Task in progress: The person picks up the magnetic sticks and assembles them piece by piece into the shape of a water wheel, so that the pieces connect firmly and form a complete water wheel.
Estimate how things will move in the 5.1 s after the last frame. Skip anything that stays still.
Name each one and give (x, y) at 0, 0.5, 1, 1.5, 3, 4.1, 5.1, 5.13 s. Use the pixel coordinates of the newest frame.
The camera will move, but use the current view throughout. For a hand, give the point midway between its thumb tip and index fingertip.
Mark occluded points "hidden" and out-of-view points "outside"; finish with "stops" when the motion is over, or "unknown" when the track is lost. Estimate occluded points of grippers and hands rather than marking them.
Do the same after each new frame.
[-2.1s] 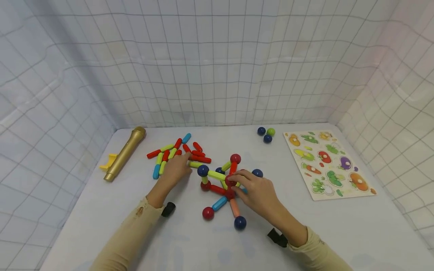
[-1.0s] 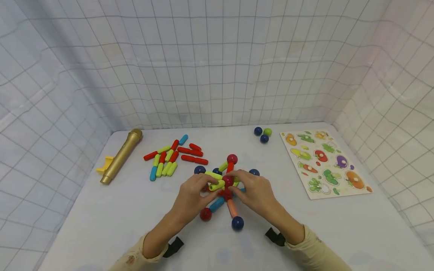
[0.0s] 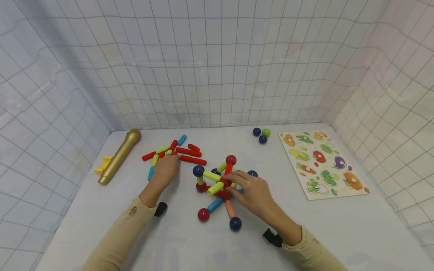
lime green magnetic stick: (181, 181) (191, 192) (205, 205) (204, 206) (203, 206) hidden hidden hidden
dark blue magnetic ball: (263, 139) (263, 139) (263, 139) (263, 139) (213, 177) (204, 202) (206, 208) (206, 208)
left hand: (172, 163) (188, 192) (202, 207) stops
right hand: (218, 183) (219, 183) (219, 183) (234, 163) (210, 176) (246, 179) (236, 163) (235, 162)

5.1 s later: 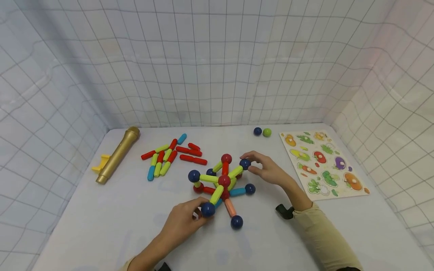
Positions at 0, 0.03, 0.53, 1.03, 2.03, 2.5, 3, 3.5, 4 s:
left hand: (204, 211) (204, 211) (203, 210) (173, 195) (205, 168) (210, 165) (209, 166) (175, 161) (162, 166)
right hand: (237, 163) (236, 163) (232, 159) (231, 159) (231, 159) (232, 159) (215, 181) stops

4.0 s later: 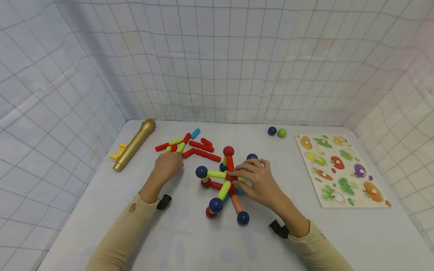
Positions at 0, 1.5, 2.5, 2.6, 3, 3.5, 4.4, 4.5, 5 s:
magnetic stick-and-ball wheel structure: (230, 185) (232, 184) (236, 192) stops
lime green magnetic stick: hidden (222, 159) (214, 189) stops
red magnetic stick: (214, 158) (214, 158) (214, 158) (216, 158) (221, 156) (230, 166) (226, 165) (226, 165) (222, 178)
left hand: (175, 160) (214, 166) unknown
right hand: (224, 179) (226, 179) (231, 184) stops

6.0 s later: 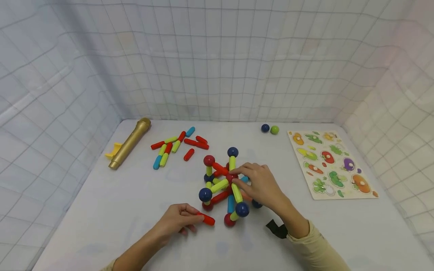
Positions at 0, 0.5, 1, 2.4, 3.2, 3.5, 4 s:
red magnetic stick: (207, 219) (218, 220) (219, 214) (212, 204) stops
red magnetic stick: (189, 154) (189, 154) (189, 154) (189, 154) (203, 211) hidden hidden
left hand: (194, 212) (202, 205) (200, 204) (181, 153) (197, 211) (191, 197) (198, 199)

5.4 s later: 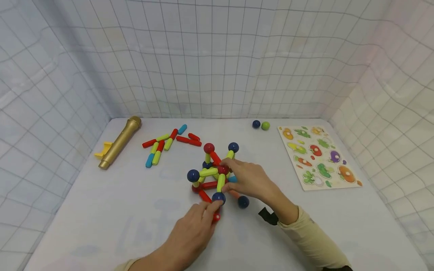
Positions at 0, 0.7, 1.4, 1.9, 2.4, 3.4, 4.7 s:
red magnetic stick: (216, 217) hidden hidden hidden (234, 170) stops
left hand: (214, 214) (234, 203) (233, 206) (233, 206) unknown
right hand: (214, 177) (214, 178) (217, 173) (218, 171) (219, 171) (240, 176) (238, 182)

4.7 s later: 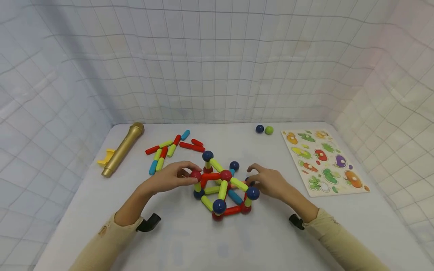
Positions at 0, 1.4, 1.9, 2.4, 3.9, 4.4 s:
lime green magnetic stick: (160, 164) (160, 164) (171, 161) (182, 159) (217, 166) (217, 166)
left hand: (193, 176) (192, 198) (158, 163) (178, 161) (207, 159) (145, 164)

